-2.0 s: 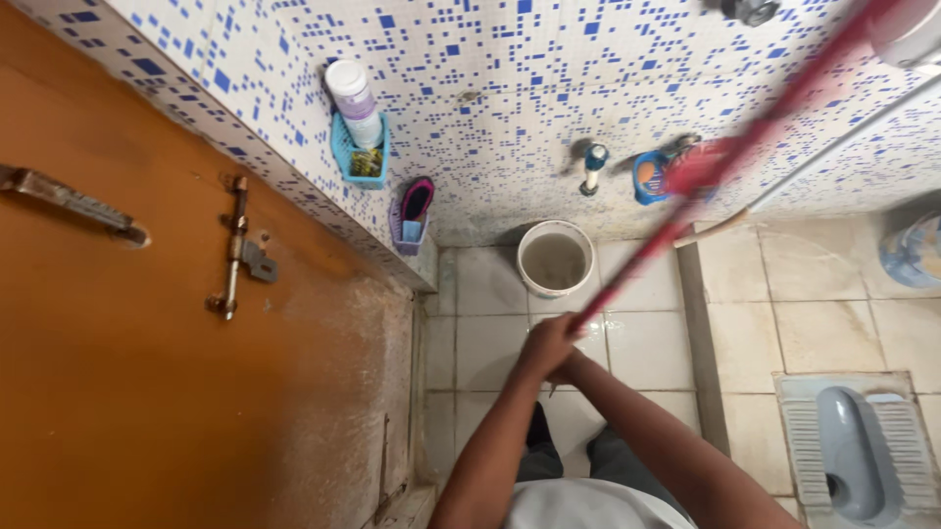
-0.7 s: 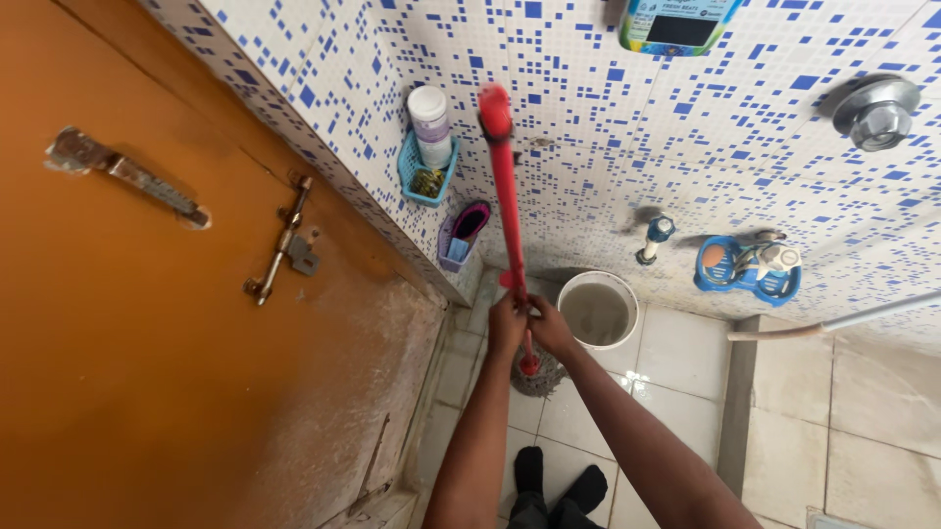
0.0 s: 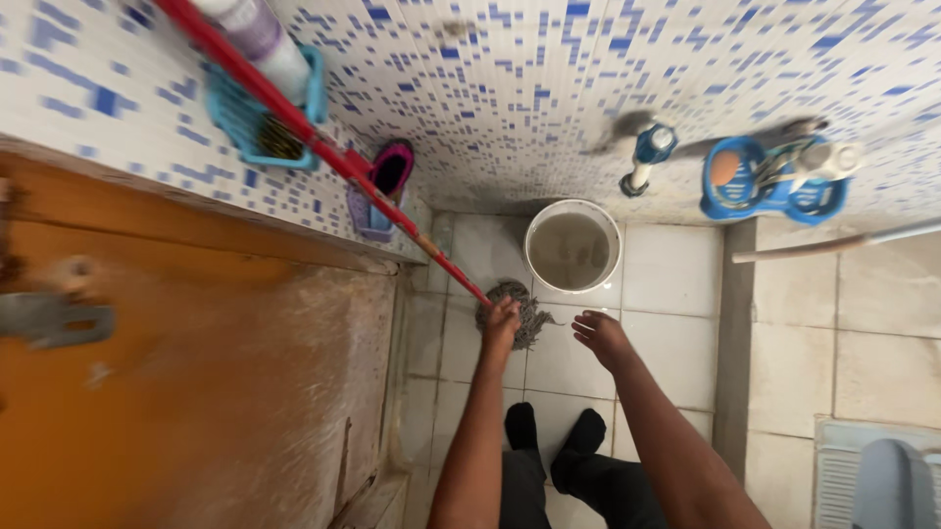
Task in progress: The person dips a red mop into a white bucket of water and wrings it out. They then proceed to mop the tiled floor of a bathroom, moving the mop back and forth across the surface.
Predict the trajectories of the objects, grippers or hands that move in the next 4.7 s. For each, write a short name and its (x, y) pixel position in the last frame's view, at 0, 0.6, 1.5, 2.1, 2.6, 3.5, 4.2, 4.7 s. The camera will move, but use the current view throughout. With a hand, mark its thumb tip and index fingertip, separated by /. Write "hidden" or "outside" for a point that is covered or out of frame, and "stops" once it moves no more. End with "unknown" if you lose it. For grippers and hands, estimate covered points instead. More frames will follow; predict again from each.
red-handled string mop: (375, 198) (393, 237) stops
white plastic bucket: (572, 247) (572, 247) (573, 301) (575, 318) (571, 321) (702, 345) (846, 344) (872, 318)
left hand: (517, 302)/(511, 289) (545, 311)/(545, 308) (558, 330)/(555, 325) (561, 332)/(558, 334) (555, 338)/(554, 342) (660, 367)/(659, 367) (773, 360)/(769, 352) (782, 350)/(761, 342)
right hand: (585, 314)/(579, 308) (592, 311)/(585, 310) (591, 330)/(581, 336) (591, 333)/(586, 342) (587, 338)/(580, 348) (700, 385)/(682, 391) (807, 392)/(785, 387) (854, 370)/(830, 364)

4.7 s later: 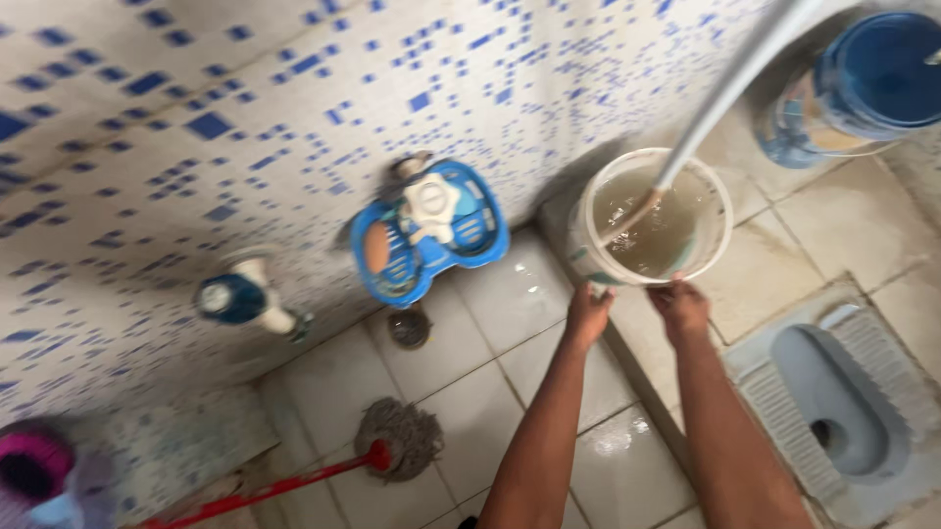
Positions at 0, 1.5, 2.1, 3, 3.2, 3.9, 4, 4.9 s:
red-handled string mop: (243, 498) outside outside outside (341, 528) (453, 400) (449, 407) (447, 427)
white water hose: (713, 110) (713, 110) (713, 110) (713, 110) (713, 110) (671, 151) (677, 150) (667, 146)
left hand: (613, 290)/(598, 289) (32, 505)/(31, 496) outside (384, 523)/(373, 504) (406, 474)/(390, 454) (489, 382)/(461, 369) (485, 382)/(459, 373) (486, 395)/(462, 384)
right hand: (682, 270)/(665, 273) (338, 493)/(350, 475) outside outside (508, 453)/(513, 404) (648, 202)/(647, 169) (648, 195)/(648, 174) (611, 260)/(611, 240)

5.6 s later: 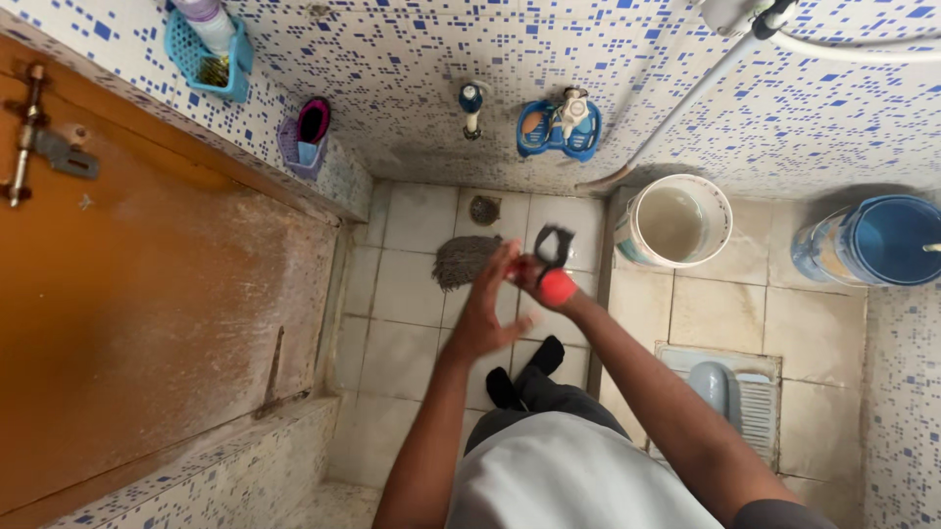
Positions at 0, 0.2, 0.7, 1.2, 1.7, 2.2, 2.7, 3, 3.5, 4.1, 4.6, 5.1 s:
red-handled string mop: (526, 270) (493, 306) (462, 359) (559, 319) (575, 319) (567, 329) (521, 321) (427, 317) (318, 321) (425, 319) (504, 312) (443, 308)
left hand: (528, 313)/(509, 250) (524, 373)/(503, 314) (426, 401)/(433, 410) (526, 393)/(549, 363) (562, 378)/(596, 356) (558, 386)/(586, 372) (521, 386)/(494, 395) (412, 379)/(389, 391) (279, 359)/(277, 376) (364, 353)/(372, 369) (483, 359)/(465, 367) (408, 366)/(390, 373)
right hand: (510, 281)/(509, 272) (489, 318)/(488, 311) (457, 359)/(463, 355) (543, 346)/(543, 334) (568, 317)/(558, 293) (551, 340)/(544, 311) (506, 325)/(521, 328) (434, 323)/(444, 323) (341, 333)/(345, 323) (435, 334)/(440, 318) (495, 314)/(502, 306) (442, 307)/(444, 300)

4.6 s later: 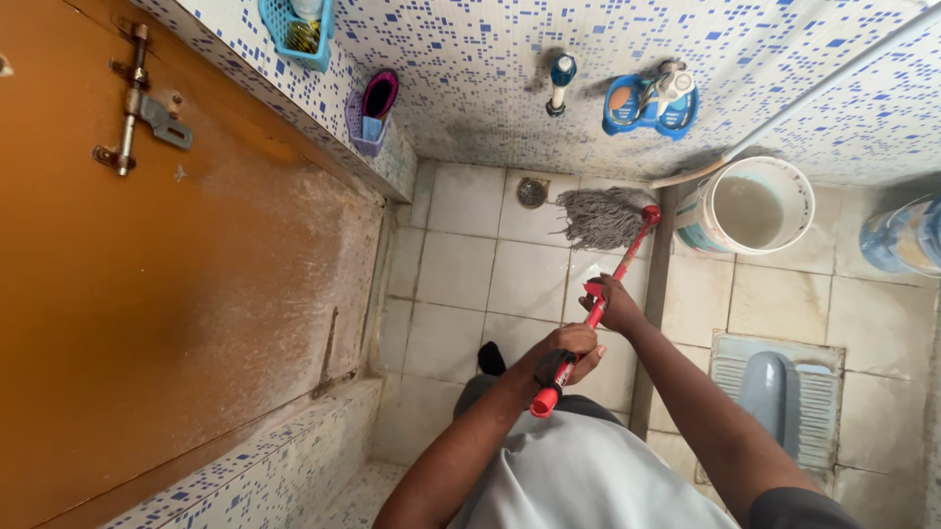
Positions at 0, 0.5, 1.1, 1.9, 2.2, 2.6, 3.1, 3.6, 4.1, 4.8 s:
red-handled string mop: (603, 300) (542, 294) (472, 286) (596, 294) (598, 297) (584, 295) (520, 313) (427, 323) (458, 332) (613, 314)
left hand: (602, 350)/(581, 358) (530, 356)/(510, 363) (454, 338)/(442, 347) (583, 362)/(569, 364) (581, 360)/(572, 362) (574, 359)/(560, 362) (494, 379)/(481, 377) (437, 387)/(418, 394) (469, 398)/(454, 407) (606, 391)/(593, 387)
right hand: (579, 300)/(585, 292) (523, 291)/(525, 284) (468, 296)/(475, 287) (578, 305)/(582, 291) (597, 293)/(602, 279) (582, 318)/(588, 303) (483, 328)/(496, 331) (405, 340)/(416, 338) (446, 351)/(456, 352) (602, 338)/(602, 306)

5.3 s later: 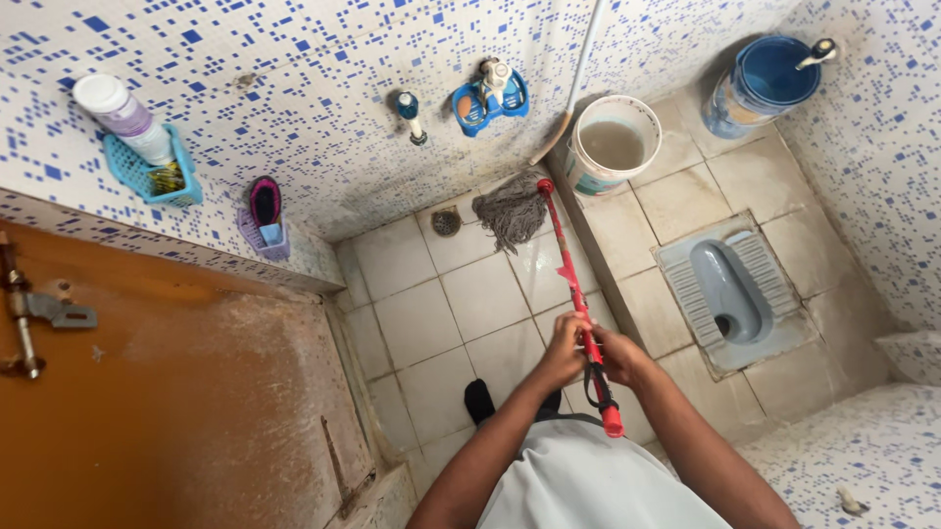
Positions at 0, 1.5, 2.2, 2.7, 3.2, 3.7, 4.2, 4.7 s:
red-handled string mop: (573, 282) (505, 291) (419, 332) (426, 328) (495, 337) (602, 303) (611, 297) (560, 302)
left hand: (590, 343)/(586, 325) (524, 301)/(531, 313) (433, 333)/(444, 343) (445, 330)/(459, 337) (523, 337)/(546, 352) (634, 313)/(647, 337) (614, 306)/(631, 285) (607, 323)/(599, 309)
right hand: (594, 322)/(581, 336) (533, 341)/(540, 359) (448, 370)/(460, 390) (469, 365)/(479, 371) (556, 382)/(557, 382) (657, 359)/(656, 354) (673, 369)/(673, 358) (674, 349)/(660, 327)

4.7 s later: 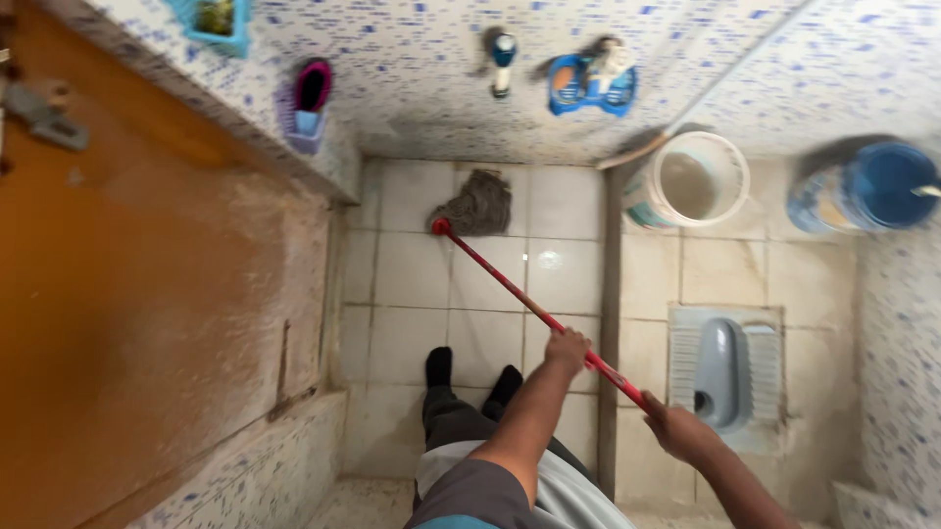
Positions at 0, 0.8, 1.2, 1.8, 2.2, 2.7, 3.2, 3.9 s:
red-handled string mop: (551, 322) (466, 320) (545, 333) (490, 274) (460, 261) (483, 292) (476, 279) (477, 257)
left hand: (587, 362)/(584, 345) (497, 347)/(498, 322) (575, 374)/(578, 350) (522, 300)/(519, 280) (450, 259)/(436, 242) (491, 291)/(504, 296) (495, 284)/(508, 288) (493, 263)/(506, 273)
right hand: (641, 416)/(637, 390) (547, 392)/(550, 381) (622, 447)/(625, 429) (567, 342)/(572, 349) (512, 315)/(517, 304) (543, 352)/(554, 347) (543, 329)/(540, 349) (533, 319)/(537, 333)

